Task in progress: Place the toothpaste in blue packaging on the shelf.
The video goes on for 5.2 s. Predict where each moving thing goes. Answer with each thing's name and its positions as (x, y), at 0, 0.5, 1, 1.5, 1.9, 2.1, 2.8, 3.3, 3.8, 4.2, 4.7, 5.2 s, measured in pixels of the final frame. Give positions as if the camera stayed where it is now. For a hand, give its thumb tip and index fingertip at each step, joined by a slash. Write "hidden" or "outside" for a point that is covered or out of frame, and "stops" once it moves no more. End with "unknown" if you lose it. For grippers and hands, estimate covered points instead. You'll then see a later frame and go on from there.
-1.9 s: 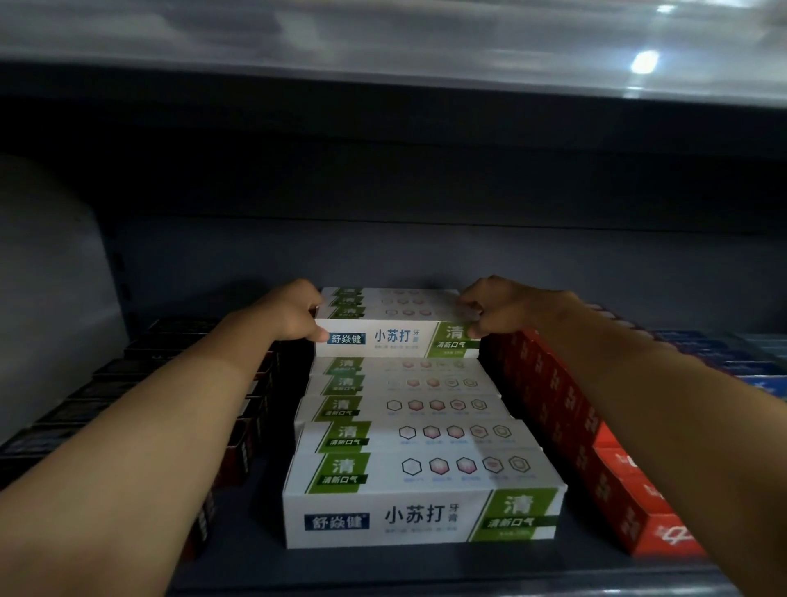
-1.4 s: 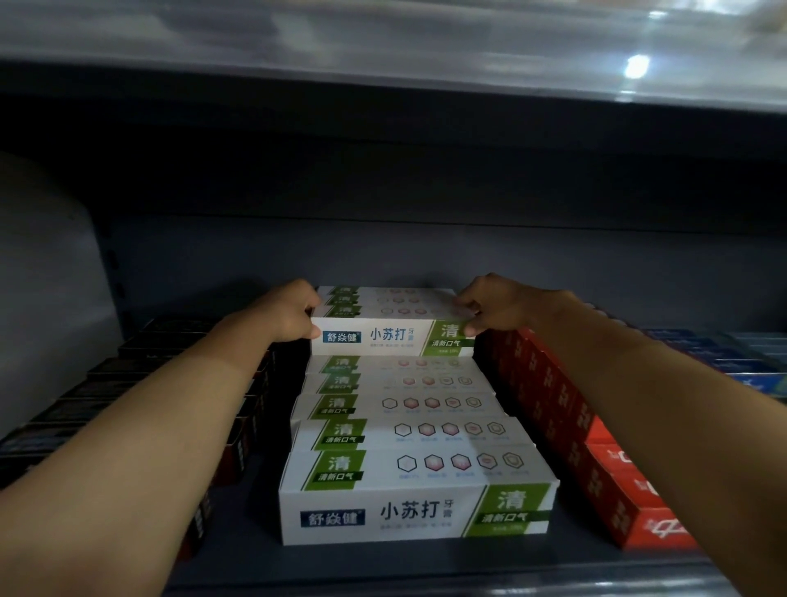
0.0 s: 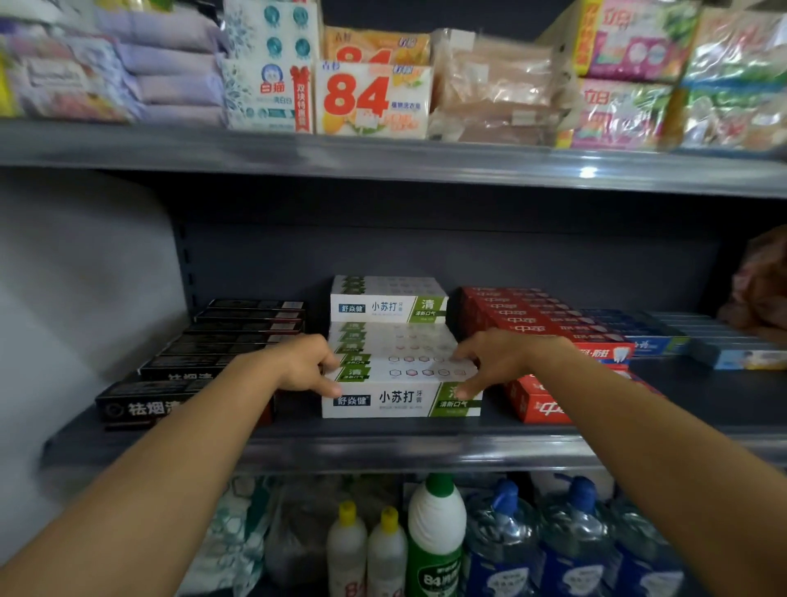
row of black toothpaste boxes: (211, 359) (211, 359) (211, 359) (211, 359) (238, 359) (233, 360) (247, 355) (247, 349) (248, 343) (243, 342) (239, 341) (234, 342)
left hand: (340, 395)/(339, 385) (327, 387)/(335, 371) (323, 385)/(323, 381) (305, 382)/(316, 356) (146, 405)/(164, 371) (116, 411)/(137, 382) (151, 391)/(164, 366) (158, 376)/(169, 357) (169, 365)/(177, 345) (165, 368)/(173, 346) (159, 363)/(173, 343) (159, 363)/(174, 349)
right hand: (455, 393)/(449, 354) (462, 389)/(452, 367) (460, 390)/(457, 374) (417, 381)/(407, 359) (283, 390)/(279, 373) (253, 398)/(258, 377) (278, 388)/(279, 364) (281, 376)/(282, 353) (287, 365)/(286, 340) (289, 368)/(291, 341) (289, 367)/(289, 343) (286, 368)/(286, 346)

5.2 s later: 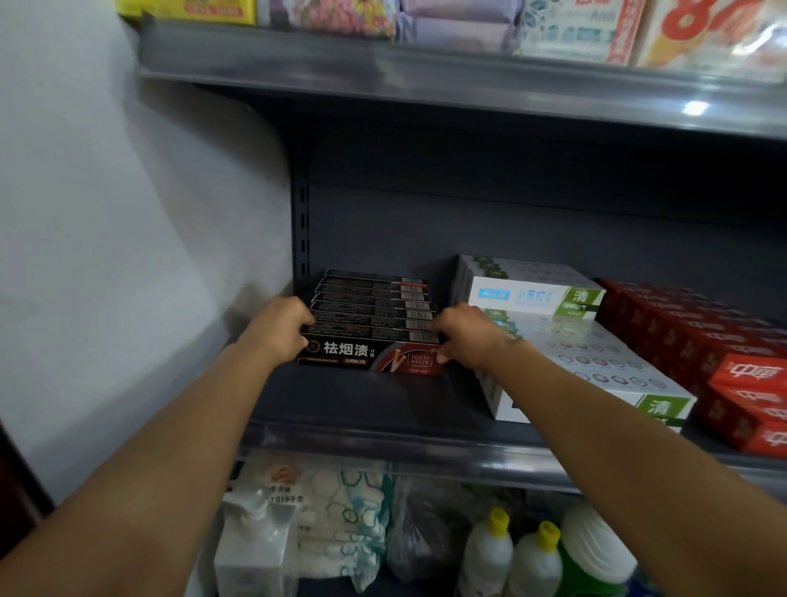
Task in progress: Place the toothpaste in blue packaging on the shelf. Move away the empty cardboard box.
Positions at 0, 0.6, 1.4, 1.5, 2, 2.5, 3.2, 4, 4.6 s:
left hand: (303, 339)/(313, 324) (321, 362)/(336, 356) outside outside outside outside outside outside outside
right hand: (437, 357)/(431, 332) (452, 359)/(440, 345) outside outside outside outside outside outside outside

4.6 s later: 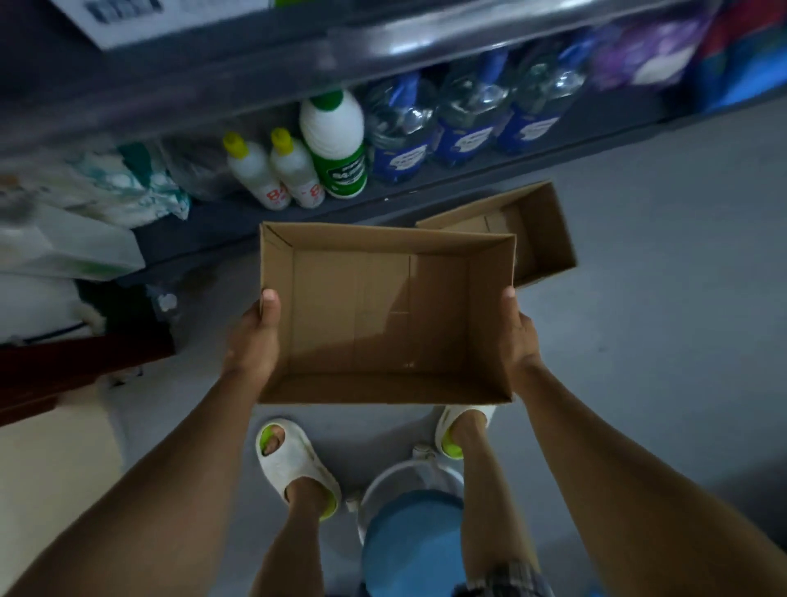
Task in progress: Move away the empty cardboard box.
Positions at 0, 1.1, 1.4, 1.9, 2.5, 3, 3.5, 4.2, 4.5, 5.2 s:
empty brown cardboard box: (387, 314) outside outside outside outside outside outside outside outside outside
left hand: (269, 288)/(268, 298) outside outside outside outside outside outside outside outside outside
right hand: (509, 285)/(498, 302) outside outside outside outside outside outside outside outside outside

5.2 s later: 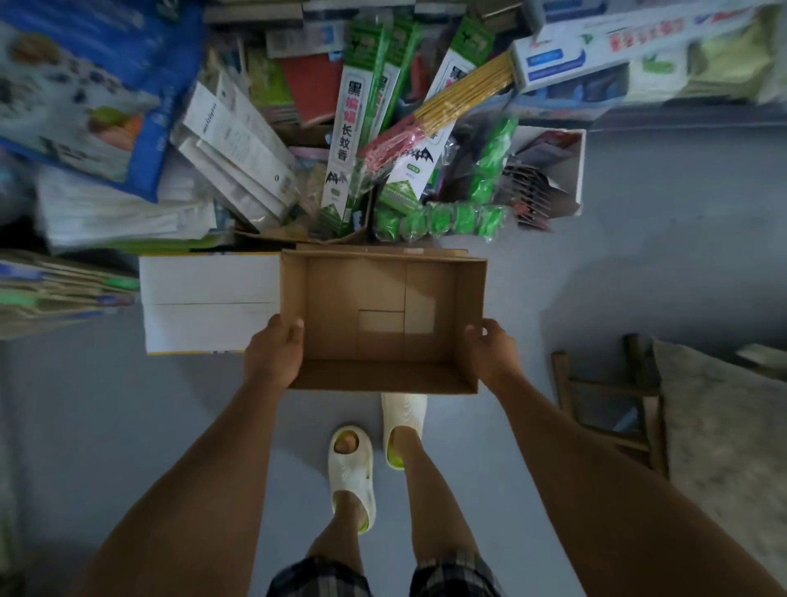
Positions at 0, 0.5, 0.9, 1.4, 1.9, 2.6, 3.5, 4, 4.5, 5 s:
left hand: (295, 318)/(286, 326) (337, 458)/(330, 452) outside outside outside outside outside outside outside outside
right hand: (474, 323)/(478, 325) (438, 486)/(444, 466) outside outside outside outside outside outside outside outside

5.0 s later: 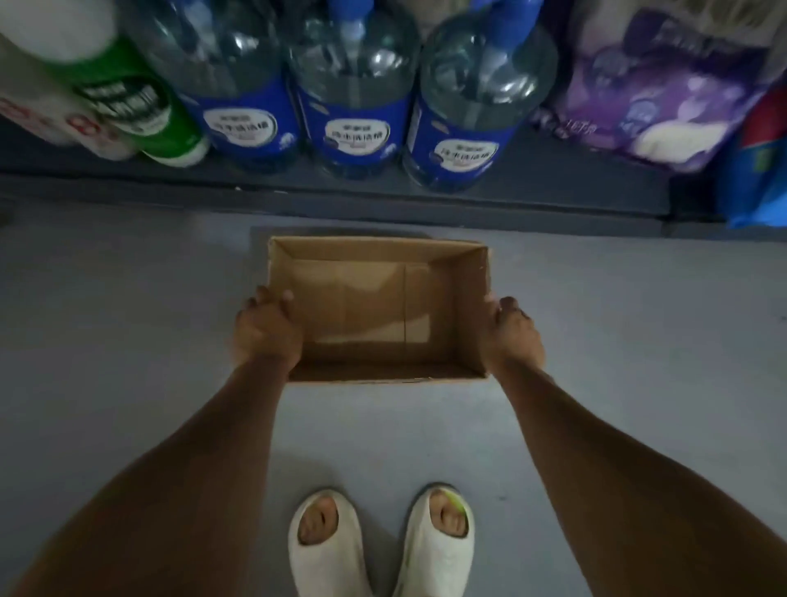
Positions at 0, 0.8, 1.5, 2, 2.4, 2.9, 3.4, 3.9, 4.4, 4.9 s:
empty cardboard box with green printed side: (380, 309) (406, 362) outside hidden hidden hidden outside outside outside outside
left hand: (282, 289)/(263, 296) (272, 313)/(271, 320) unknown
right hand: (493, 293)/(501, 305) (570, 366)/(545, 370) unknown

